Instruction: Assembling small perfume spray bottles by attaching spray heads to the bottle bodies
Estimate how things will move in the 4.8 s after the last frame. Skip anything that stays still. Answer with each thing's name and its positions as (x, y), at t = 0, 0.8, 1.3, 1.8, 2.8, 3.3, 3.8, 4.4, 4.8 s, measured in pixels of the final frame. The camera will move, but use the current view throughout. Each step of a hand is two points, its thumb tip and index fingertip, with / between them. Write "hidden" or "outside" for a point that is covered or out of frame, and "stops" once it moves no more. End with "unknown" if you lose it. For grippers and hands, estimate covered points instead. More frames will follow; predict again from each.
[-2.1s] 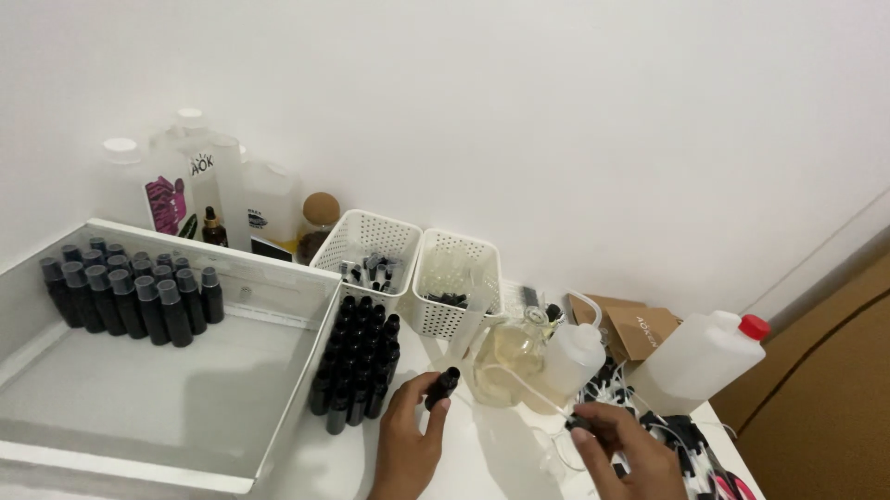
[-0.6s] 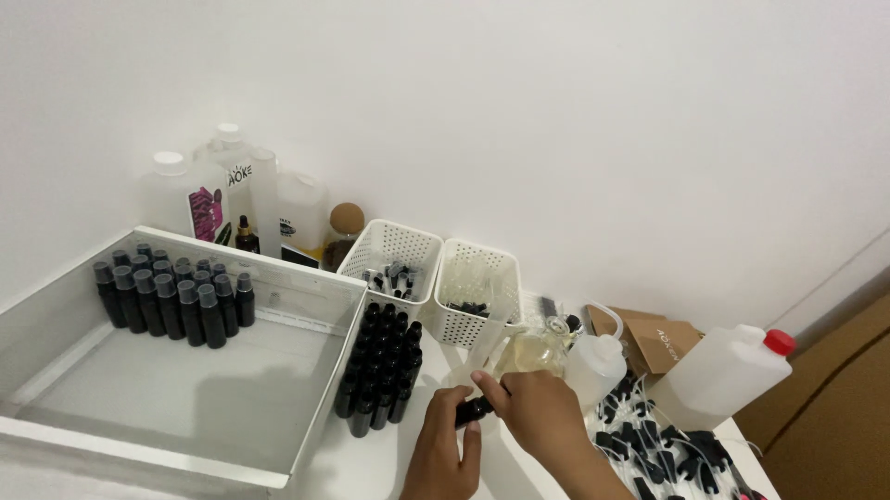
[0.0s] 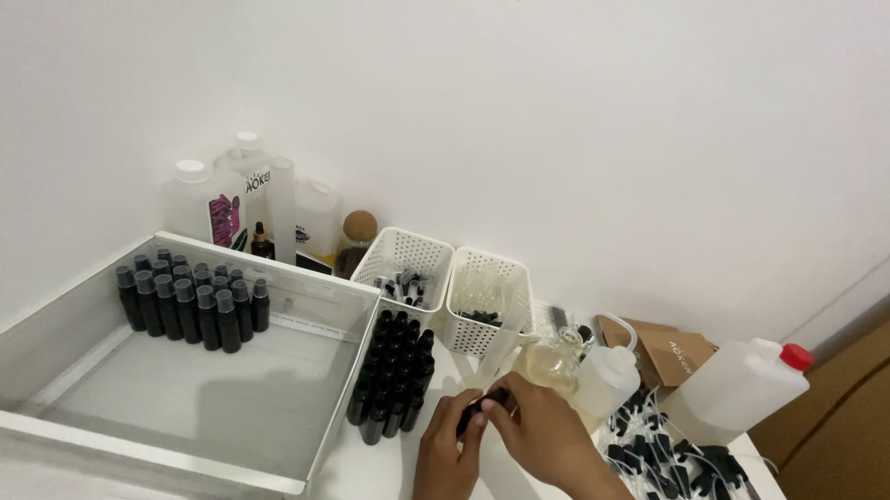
small black bottle body: (469, 417) (474, 414) (515, 388) (526, 397) (548, 387) (535, 352) (537, 312) (539, 307) (531, 300)
black spray head with dip tube: (496, 397) (496, 389) (535, 354) (548, 359) (576, 360) (535, 309) (530, 265) (533, 260) (524, 252)
left hand: (478, 415)/(480, 393) (484, 409)/(494, 390) (518, 388)/(531, 389) (532, 391)/(545, 401) (562, 405)/(548, 350) (552, 355)/(539, 326) (418, 283)/(419, 290) (380, 283)/(381, 284) (475, 211)/(466, 214)
right hand: (487, 402)/(494, 404) (496, 399)/(481, 380) (534, 368)/(509, 349) (547, 365)/(513, 369) (573, 371)/(542, 364) (576, 346)/(539, 315) (547, 317)/(525, 308) (549, 318)/(532, 299) (542, 309)/(539, 302)

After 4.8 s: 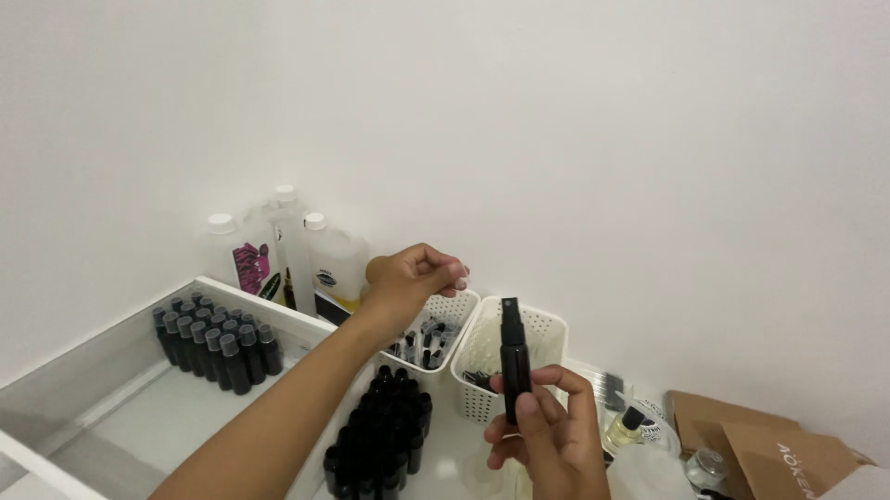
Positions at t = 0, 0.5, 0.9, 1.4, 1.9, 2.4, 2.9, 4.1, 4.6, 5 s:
small black bottle body: (517, 381) (473, 403) (458, 406) (379, 398) (258, 372) hidden hidden (268, 377) stops
black spray head with dip tube: (512, 319) (459, 345) (444, 349) (366, 361) hidden hidden hidden (267, 355) stops
small clear cap: (460, 275) (444, 325) (430, 346) (365, 349) hidden hidden hidden (268, 350) stops
glass bottle of yellowish liquid: (536, 488) (536, 488) (536, 488) (536, 488) (536, 488) (536, 488) (536, 488) (536, 488) outside outside
left hand: (463, 268)/(455, 271) (445, 313)/(437, 307) (422, 302)/(465, 354) (376, 314)/(402, 339) (276, 304)/(280, 341) (271, 353)/(290, 346) (271, 352)/(289, 339) outside/(483, 479) outside outside
right hand: (527, 394)/(532, 383) (483, 414)/(488, 385) (479, 422)/(509, 409) (480, 437)/(515, 410) (558, 436)/(573, 413) (558, 430)/(566, 409) (557, 432)/(563, 410) (568, 497)/(623, 451) outside/(588, 489) outside/(593, 495)

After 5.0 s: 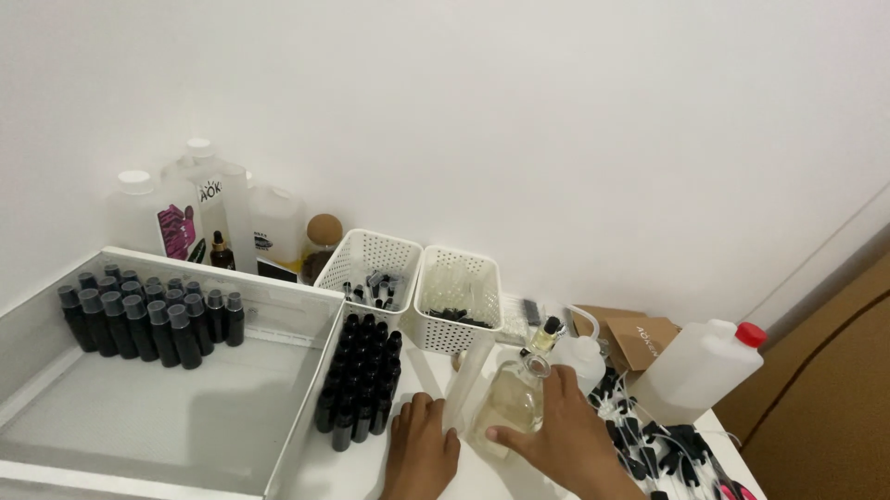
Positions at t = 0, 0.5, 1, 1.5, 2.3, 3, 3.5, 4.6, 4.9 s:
glass bottle of yellowish liquid: (510, 406) (519, 409) (542, 394) (552, 400) (561, 395) (563, 388) stops
right hand: (489, 432)/(540, 367) (502, 415)/(562, 359) (519, 398)/(545, 324) (523, 406)/(515, 338) (533, 399)/(515, 333) stops

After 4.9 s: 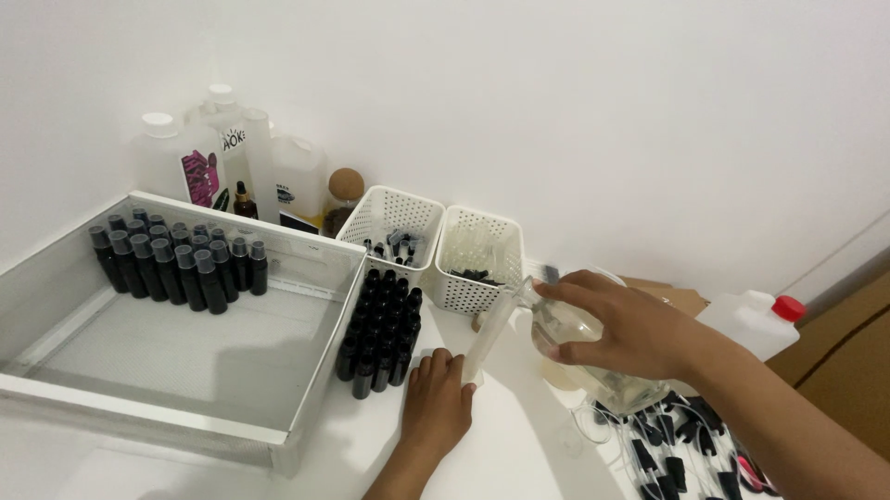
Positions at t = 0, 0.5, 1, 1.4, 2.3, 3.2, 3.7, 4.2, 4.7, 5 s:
glass bottle of yellowish liquid: (587, 349) (586, 349) (581, 354) (549, 361) (522, 340) stops
plastic squeeze wash bottle: (609, 318) (609, 318) (609, 318) (609, 318) (609, 318) (591, 344) (648, 339) (617, 373) (625, 380) (624, 377)
right hand: (559, 353)/(538, 286) (560, 354)/(539, 286) (554, 357)/(540, 288) (528, 359)/(537, 297) (524, 346)/(557, 280) (568, 351)/(610, 326) (624, 350)/(670, 307) (590, 390)/(617, 336) (599, 393)/(630, 339) (600, 390)/(633, 336)

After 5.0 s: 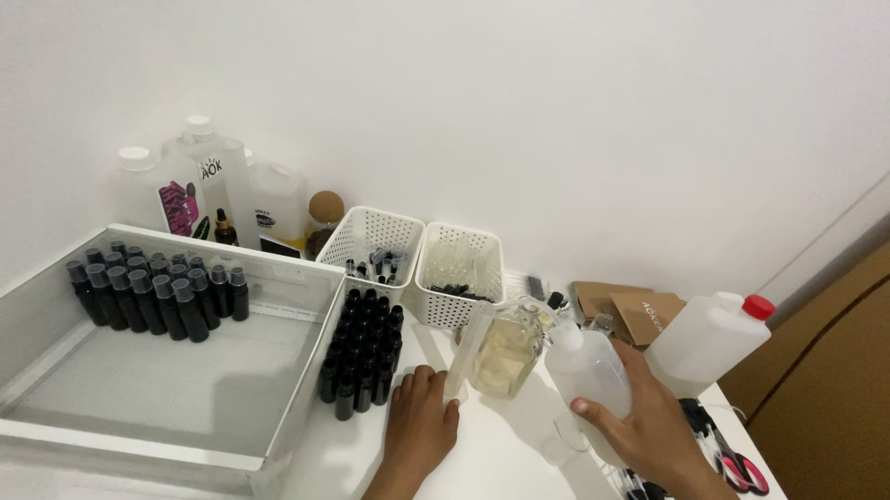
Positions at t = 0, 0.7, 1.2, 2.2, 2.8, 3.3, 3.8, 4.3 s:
plastic squeeze wash bottle: (591, 385) (595, 387) (596, 386) (594, 386) (591, 385) (586, 385) (609, 353) (570, 347)
right hand: (577, 399)/(609, 343) (582, 399)/(610, 344) (584, 398)/(610, 343) (583, 398)/(610, 343) (580, 396)/(604, 343) (575, 399)/(601, 342) (603, 357)/(642, 320) (562, 351)/(592, 326)

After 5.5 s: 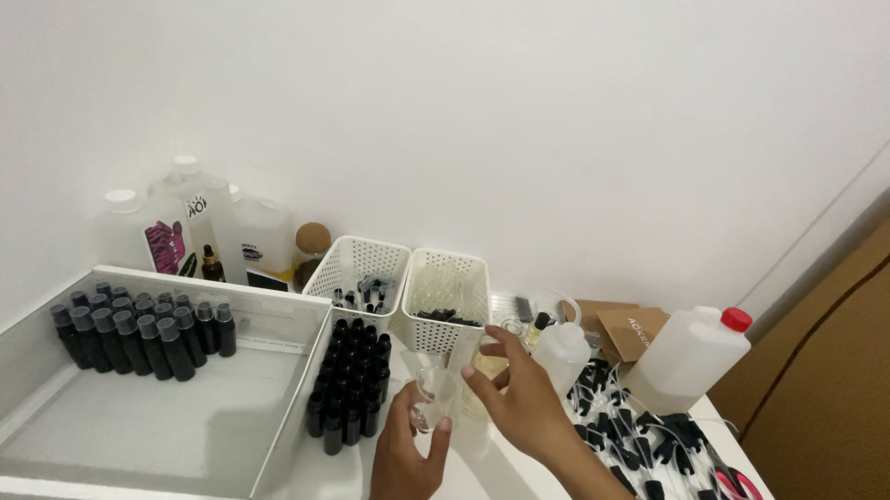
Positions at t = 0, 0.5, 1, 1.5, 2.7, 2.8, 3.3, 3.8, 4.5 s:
clear graduated cylinder: (456, 372) (494, 381) (555, 383) (520, 381) (509, 379) stops
left hand: (443, 422)/(422, 384) (444, 417)/(423, 386) (455, 425)/(435, 393) stops
right hand: (467, 368)/(485, 330) (499, 355)/(492, 333) (546, 375)/(545, 352) (506, 392)/(498, 368) (505, 391)/(492, 367) stops

